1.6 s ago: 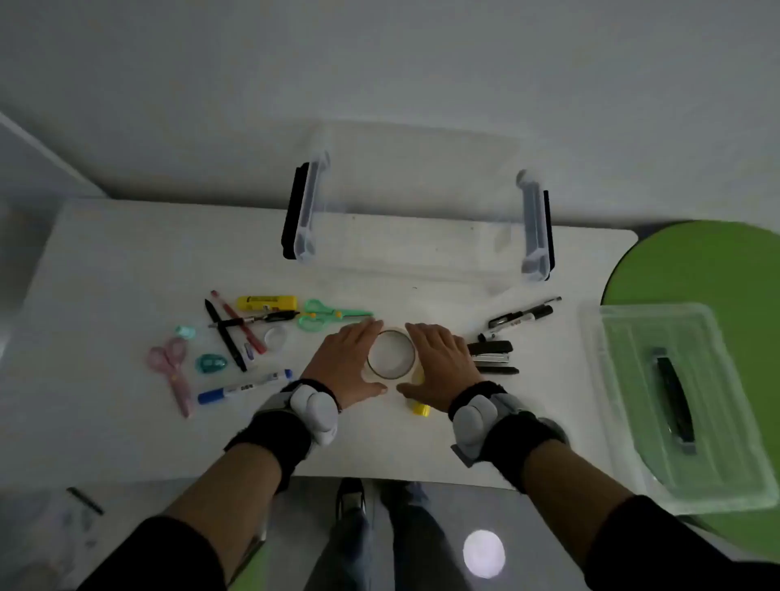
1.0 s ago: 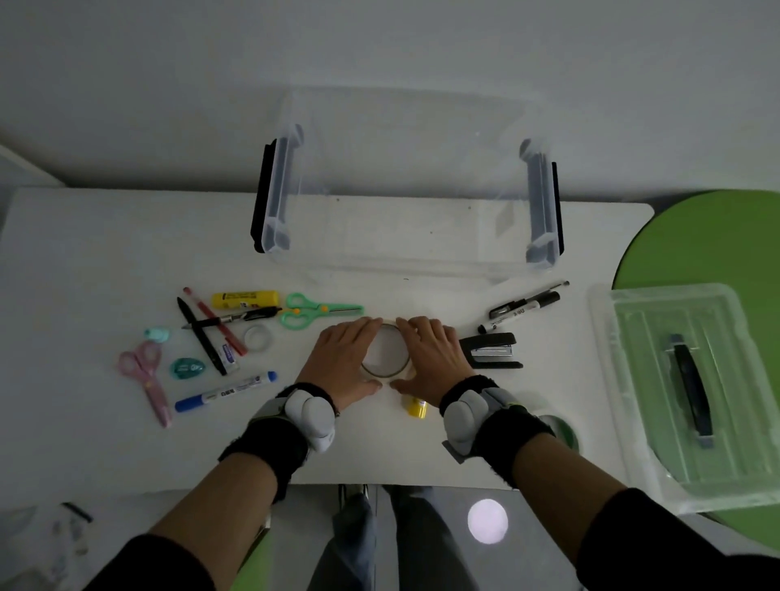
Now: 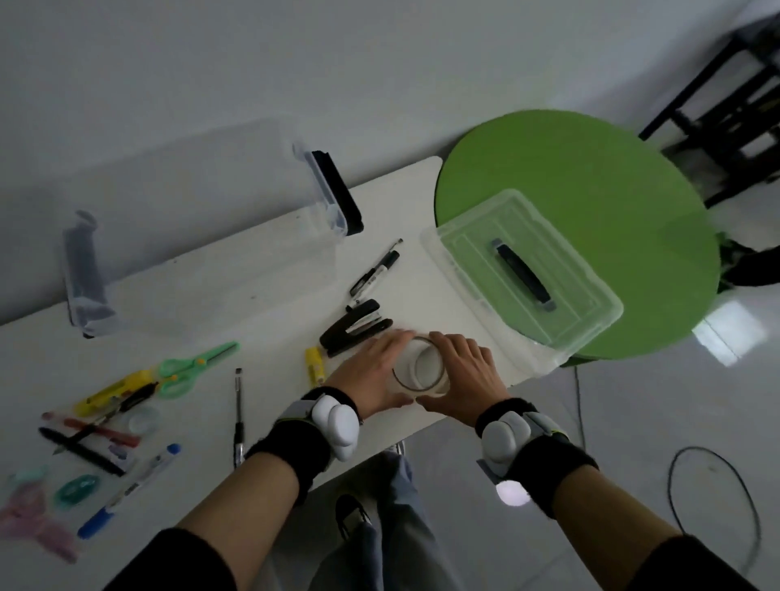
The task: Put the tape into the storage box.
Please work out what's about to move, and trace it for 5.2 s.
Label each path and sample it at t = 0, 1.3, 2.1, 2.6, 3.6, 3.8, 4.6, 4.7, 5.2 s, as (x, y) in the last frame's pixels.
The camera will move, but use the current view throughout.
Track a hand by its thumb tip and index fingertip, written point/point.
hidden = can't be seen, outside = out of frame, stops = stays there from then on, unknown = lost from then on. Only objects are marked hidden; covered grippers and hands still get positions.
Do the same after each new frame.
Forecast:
narrow white tape roll: (418, 364) (425, 322) (281, 167) (255, 183) (272, 218) (274, 217) (291, 239) stops
wide white tape roll with green core: (425, 368) (426, 319) (279, 160) (252, 177) (264, 204) (266, 204) (274, 203) stops
left hand: (412, 396)/(415, 327) (412, 351)/(409, 277) (236, 143)/(231, 105) (211, 173)/(200, 150) (254, 217)/(246, 199) (251, 214)/(241, 208) (252, 209)/(240, 196) (252, 200)/(241, 191) (224, 190)/(217, 196)
right hand: (416, 399)/(431, 331) (429, 357)/(442, 277) (303, 213)/(283, 101) (266, 154)/(248, 116) (277, 175)/(265, 174) (278, 169)/(268, 169) (272, 167)/(261, 165) (258, 172)/(255, 166) (266, 172)/(283, 178)

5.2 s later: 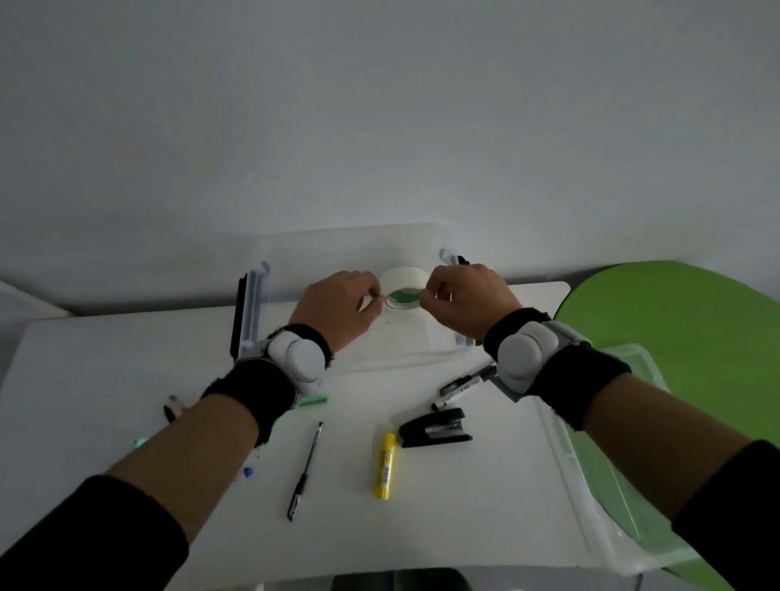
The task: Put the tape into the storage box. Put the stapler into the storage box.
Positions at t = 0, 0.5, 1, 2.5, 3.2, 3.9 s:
black stapler: (434, 429) (434, 429) (431, 427) (436, 431) (422, 330) (408, 295)
left hand: (381, 295)/(373, 298) (433, 410)/(422, 399) (423, 439)/(414, 407) (423, 443)/(426, 415) (397, 335)/(411, 308) (380, 311)/(376, 297)
right hand: (421, 294)/(431, 300) (461, 406)/(454, 396) (452, 436)/(443, 408) (448, 440)/(445, 425) (436, 341)/(425, 326) (411, 296)/(427, 296)

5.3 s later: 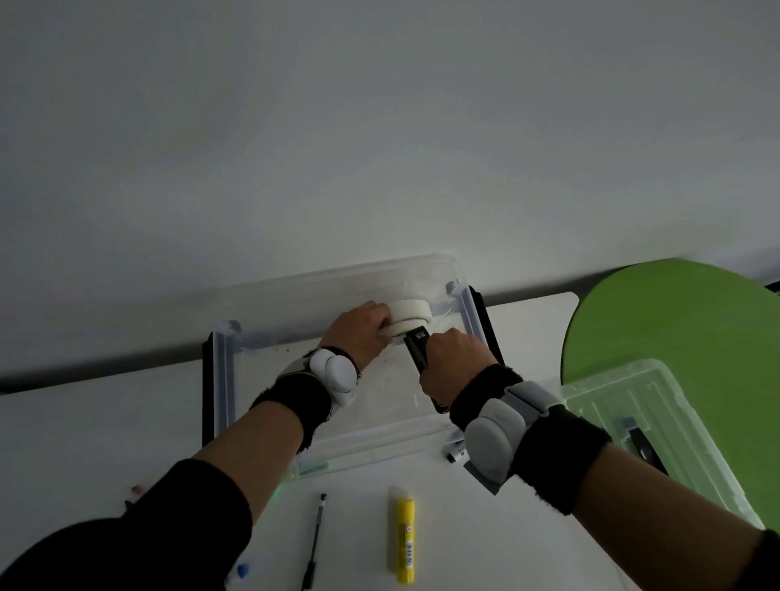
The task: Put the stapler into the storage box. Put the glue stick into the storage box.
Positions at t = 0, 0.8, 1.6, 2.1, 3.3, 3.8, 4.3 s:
black stapler: (423, 359) (426, 352) (432, 381) stops
yellow glue stick: (406, 540) (406, 540) (406, 540) (406, 540) (405, 535) (377, 527) (242, 519)
left hand: (388, 335)/(385, 326) (386, 335)/(378, 325) (391, 345)/(383, 337) (414, 399)/(399, 401) (409, 555)/(386, 547) (374, 552)/(366, 535) (220, 545)/(221, 508)
right hand: (431, 364)/(435, 357) (425, 365)/(429, 356) (429, 351)/(433, 344) (440, 414)/(448, 410) (418, 519)/(386, 514) (390, 533)/(370, 513) (249, 533)/(250, 507)

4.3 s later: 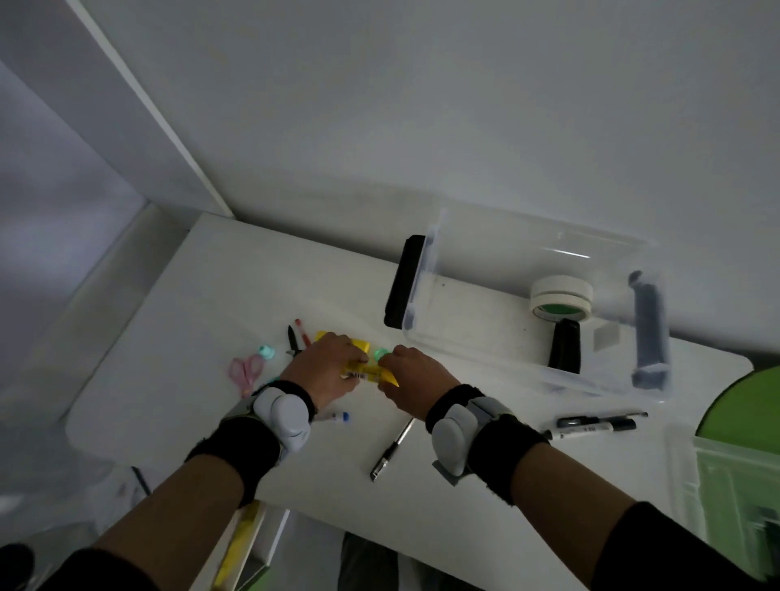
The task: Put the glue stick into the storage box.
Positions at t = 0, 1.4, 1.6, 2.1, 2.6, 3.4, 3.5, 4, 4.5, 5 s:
yellow glue stick: (372, 373) (330, 324) (311, 299) (373, 231) (549, 267) (580, 298) (579, 301) (559, 315) (550, 324) (554, 347)
yellow glue stick: (345, 341) (327, 318) (307, 292) (364, 234) (552, 287) (558, 317) (553, 316) (539, 320) (532, 327) (537, 348)
left hand: (358, 376)/(365, 354) (318, 318)/(320, 321) (302, 298)/(312, 287) (358, 238)/(372, 216) (551, 265)/(506, 257) (586, 305)/(574, 311) (582, 305)/(572, 308) (563, 311)/(553, 310) (555, 325)/(543, 320) (561, 344)/(545, 340)
right hand: (381, 379)/(384, 366) (343, 327)/(345, 320) (327, 304)/(329, 297) (389, 241)/(388, 233) (550, 292)/(553, 284) (555, 328)/(552, 326) (551, 331)/(548, 331) (586, 308)/(581, 295) (626, 317)/(642, 279) (624, 312)/(635, 283)

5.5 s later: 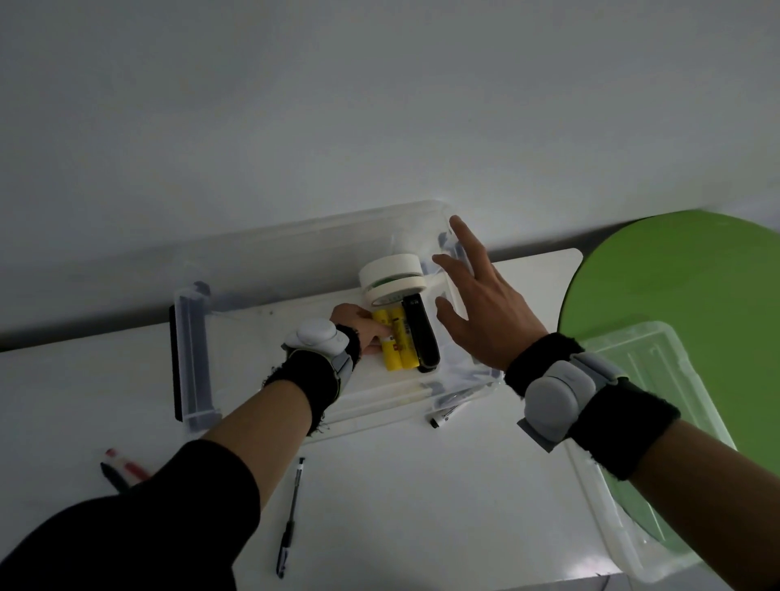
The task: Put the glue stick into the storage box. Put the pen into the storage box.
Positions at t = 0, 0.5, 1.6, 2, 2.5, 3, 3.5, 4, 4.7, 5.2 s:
white marker with black cap: (448, 413) (448, 413) (448, 413) (448, 413) (448, 413) (448, 413) (473, 404) (473, 405) (446, 435) (372, 470)
left hand: (394, 336)/(386, 325) (395, 325)/(382, 325) (379, 340)/(382, 335) (395, 328)/(396, 330) (451, 360)/(427, 376) (501, 453)/(493, 416) (454, 427)/(443, 405) (447, 418)/(443, 401) (419, 436)/(423, 420) (345, 471)/(353, 453)
right hand: (438, 298)/(435, 260) (439, 299)/(436, 262) (488, 305)/(493, 259) (517, 314)/(510, 284) (518, 361)/(507, 333) (518, 388)/(502, 365) (500, 398)/(479, 372) (495, 404)/(478, 384) (456, 431)/(446, 411) (388, 464)/(381, 450)

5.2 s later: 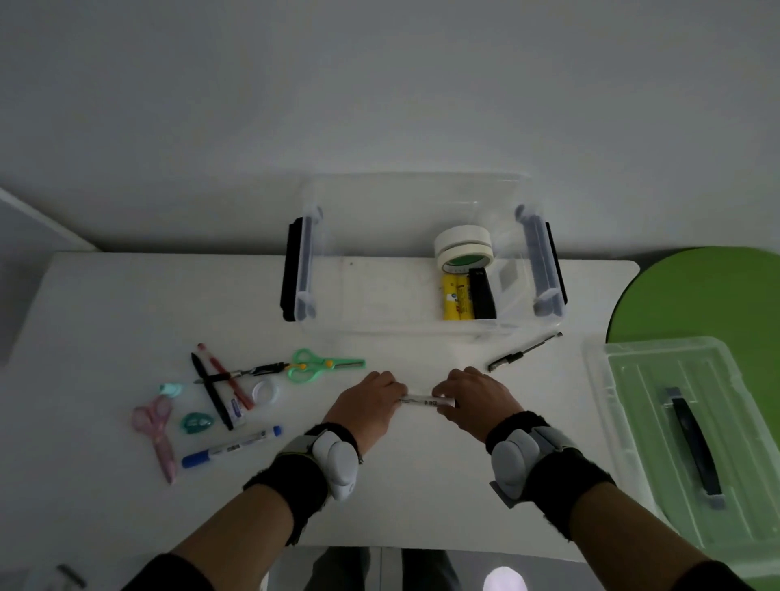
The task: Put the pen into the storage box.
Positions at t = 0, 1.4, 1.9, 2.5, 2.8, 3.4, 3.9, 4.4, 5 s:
white marker with black cap: (423, 400) (222, 452) (228, 451) (285, 445) (330, 438) (389, 426) (395, 413) (451, 414) (537, 380)
white marker with blue cap: (232, 446) (232, 446) (234, 445) (288, 440) (331, 434) (384, 421) (391, 421) (440, 414) (524, 380)
clear pen with black grip: (342, 426) (342, 426) (342, 426) (342, 426) (342, 426) (343, 422) (390, 439) (446, 432) (525, 403)
left hand: (399, 394)/(406, 385) (196, 466)/(204, 451) (205, 495)/(209, 473) (263, 473)/(270, 455) (312, 447)/(315, 414) (342, 433)/(333, 434) (383, 439)/(387, 436) (437, 437)/(446, 431) (508, 377)/(506, 353)
right hand: (437, 401)/(430, 391) (243, 444)/(240, 430) (251, 440)/(245, 432) (299, 442)/(301, 431) (347, 434)/(345, 428) (392, 434)/(397, 428) (391, 426)/(399, 423) (444, 432)/(450, 429) (524, 400)/(533, 404)

